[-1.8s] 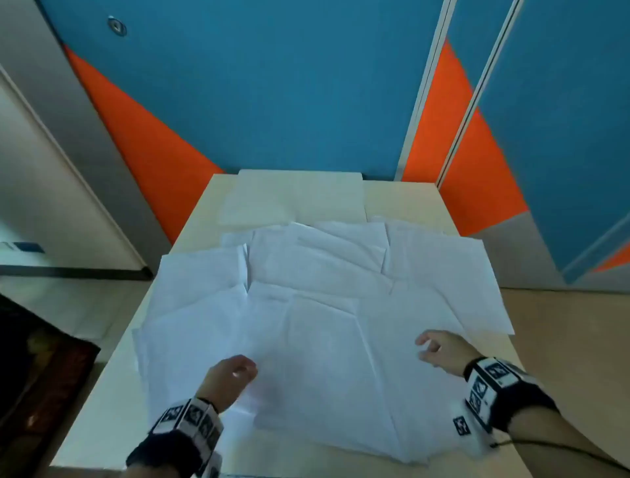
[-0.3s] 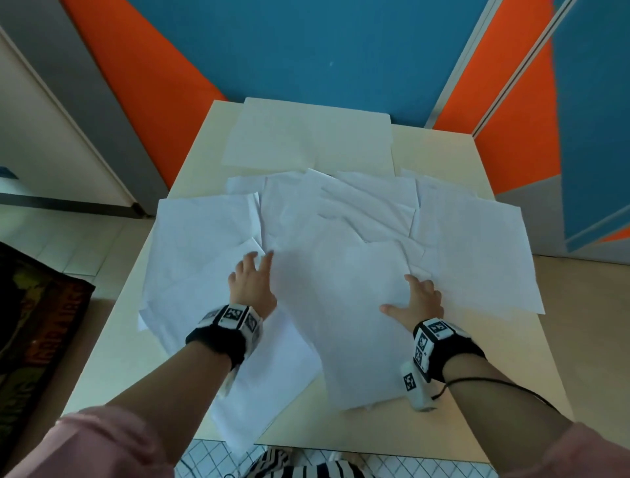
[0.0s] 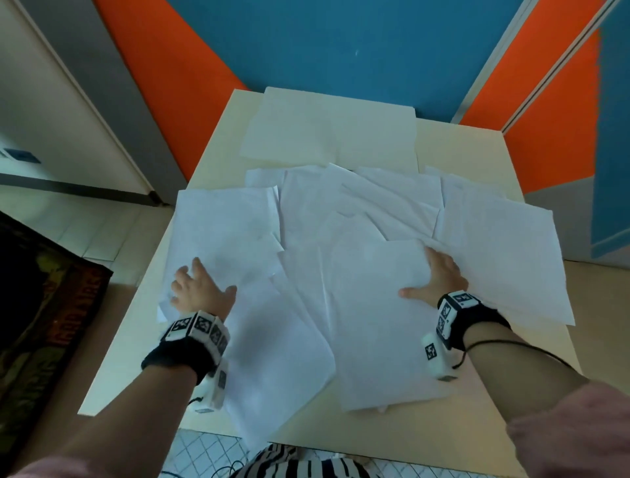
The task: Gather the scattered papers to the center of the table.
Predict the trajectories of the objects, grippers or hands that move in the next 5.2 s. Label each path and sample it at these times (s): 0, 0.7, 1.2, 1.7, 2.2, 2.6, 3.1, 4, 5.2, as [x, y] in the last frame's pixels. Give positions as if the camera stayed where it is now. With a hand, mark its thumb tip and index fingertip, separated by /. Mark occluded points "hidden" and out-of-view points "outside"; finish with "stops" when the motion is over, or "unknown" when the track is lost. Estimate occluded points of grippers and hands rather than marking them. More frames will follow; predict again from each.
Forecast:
pile of white paper sheets: [335, 276] [329, 270] [344, 276] [338, 275] [327, 282] [333, 289] [341, 283] [354, 280] [354, 277]
left hand: [232, 289]/[194, 262] [210, 267]/[170, 260] [243, 288]/[205, 290] [228, 276]/[230, 277] [234, 273]/[238, 278] [260, 264]/[234, 278] [265, 270]/[257, 280] [286, 271]/[272, 274] [279, 254]/[277, 256]
right hand: [398, 294]/[428, 247] [394, 276]/[405, 272] [415, 254]/[433, 235] [418, 258]/[420, 259] [405, 271]/[400, 272] [461, 272]/[474, 271] [444, 292]/[434, 285] [476, 300]/[504, 295] [444, 277]/[432, 270]

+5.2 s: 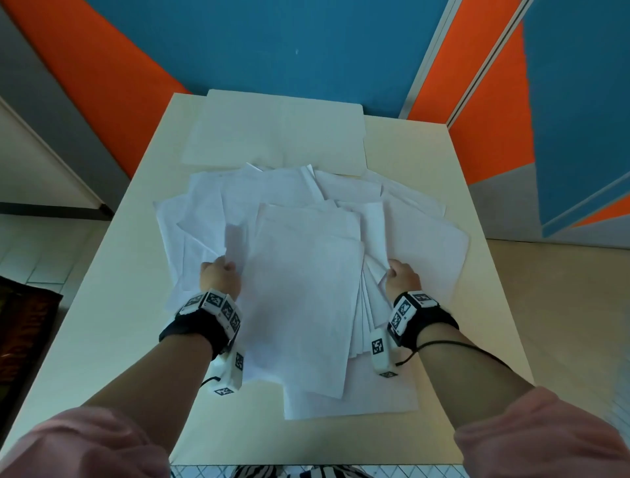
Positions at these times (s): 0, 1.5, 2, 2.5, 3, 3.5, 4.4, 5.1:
pile of white paper sheets: [303, 281] [305, 268] [291, 277] [286, 285] [284, 282] [286, 280] [288, 279] [295, 284]
left hand: [223, 265]/[223, 266] [200, 253]/[168, 260] [211, 264]/[201, 261] [221, 259]/[206, 256] [216, 265]/[194, 254] [207, 267]/[200, 260] [207, 266]/[201, 262] [221, 250]/[202, 259]
right hand: [393, 272]/[383, 265] [366, 249]/[383, 249] [346, 262]/[357, 257] [336, 253]/[336, 245] [345, 241]/[337, 216] [350, 246]/[352, 250] [411, 258]/[461, 259] [378, 248]/[377, 248]

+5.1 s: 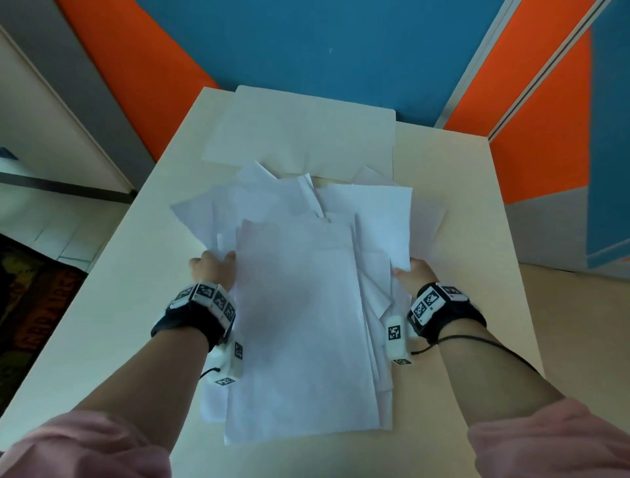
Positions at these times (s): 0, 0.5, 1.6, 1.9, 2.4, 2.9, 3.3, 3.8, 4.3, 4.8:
pile of white paper sheets: [300, 298] [304, 300] [294, 304] [295, 304] [291, 306] [286, 299] [296, 305] [286, 300] [299, 272] [296, 258]
left hand: [228, 254]/[209, 261] [241, 254]/[218, 255] [245, 262]/[222, 253] [244, 262]/[223, 254] [245, 264]/[219, 255] [227, 260]/[216, 255] [229, 244]/[219, 259] [245, 282]/[227, 267] [241, 288]/[221, 319] [191, 221]/[183, 218]
right hand: [395, 270]/[393, 269] [398, 269]/[403, 267] [385, 240]/[381, 243] [409, 266]/[446, 266] [468, 226]/[473, 209] [318, 210]/[324, 198] [355, 285]/[388, 274] [322, 278]/[356, 243] [393, 324]/[439, 319] [378, 312]/[403, 316]

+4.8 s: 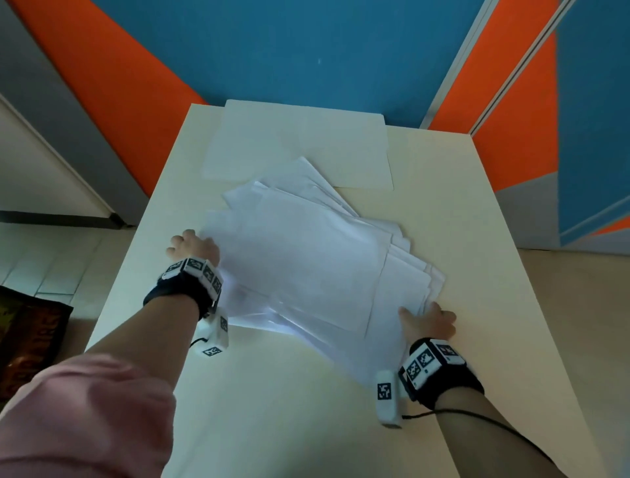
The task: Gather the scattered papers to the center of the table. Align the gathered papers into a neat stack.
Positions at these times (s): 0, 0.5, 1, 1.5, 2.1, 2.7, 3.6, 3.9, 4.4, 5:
pile of white paper sheets: [315, 268] [314, 268] [309, 275] [300, 299] [303, 302] [313, 307] [351, 87] [333, 178] [347, 152] [357, 214]
left hand: [206, 242]/[194, 239] [273, 304]/[252, 245] [203, 304]/[176, 252] [221, 290]/[207, 278] [199, 268]/[189, 277] [262, 291]/[230, 287] [291, 131]/[267, 127] [293, 207]/[278, 179] [286, 187]/[267, 181] [245, 178]/[274, 186]
right hand: [401, 311]/[424, 312] [362, 232]/[374, 209] [349, 231]/[356, 211] [347, 230]/[351, 238] [347, 224]/[344, 231] [336, 266]/[350, 247] [401, 147]/[422, 133] [395, 203]/[417, 176] [393, 199]/[409, 195] [410, 216]/[415, 217]

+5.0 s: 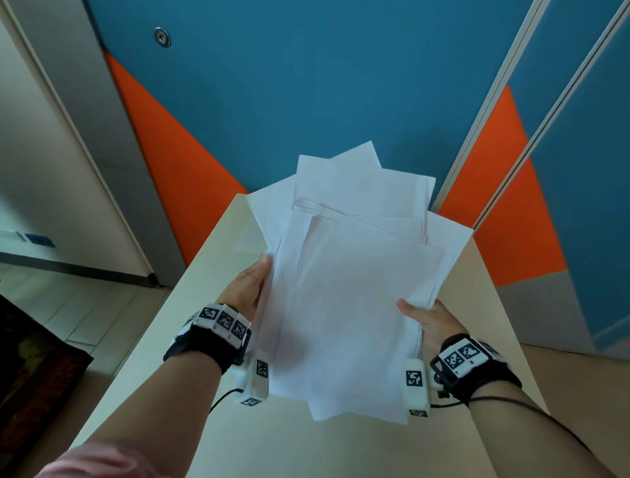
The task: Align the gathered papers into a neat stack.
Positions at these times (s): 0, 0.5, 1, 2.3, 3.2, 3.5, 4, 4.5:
pile of white paper sheets: [352, 291] [353, 292] [350, 272] [346, 277] [333, 280] [344, 285] [343, 286] [354, 289]
left hand: [266, 255]/[288, 262] [314, 294]/[314, 267] [308, 302]/[298, 275] [308, 295]/[299, 271] [299, 274]/[285, 270] [305, 286]/[297, 273] [283, 239]/[277, 222] [305, 188]/[302, 209]
right hand: [398, 296]/[406, 299] [386, 310]/[397, 300] [378, 313]/[388, 290] [454, 238]/[420, 238] [393, 336]/[392, 269] [384, 317]/[398, 278] [393, 306]/[390, 272] [394, 305]/[396, 267]

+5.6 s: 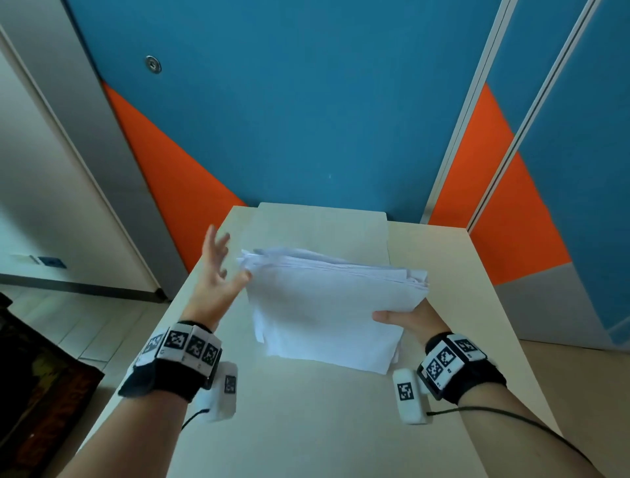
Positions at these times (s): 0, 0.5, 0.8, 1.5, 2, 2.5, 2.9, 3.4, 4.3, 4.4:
pile of white paper sheets: [333, 309] [332, 300] [333, 282] [310, 255] [313, 325] [301, 297] [303, 278] [316, 279] [320, 324] [322, 327]
left hand: [257, 271]/[223, 223] [291, 307]/[286, 277] [301, 286]/[293, 277] [271, 280]/[290, 279] [263, 323]/[266, 298] [242, 287]/[248, 281] [251, 278]/[251, 278] [265, 290]/[266, 285] [282, 333]/[280, 307] [282, 335]/[280, 310]
right hand: [366, 319]/[375, 288] [357, 312]/[369, 292] [363, 289]/[372, 284] [358, 301]/[363, 292] [370, 321]/[378, 311] [381, 309]/[391, 306] [382, 292]/[380, 273] [380, 300]/[380, 287] [397, 266]/[403, 277] [409, 275]/[414, 274]

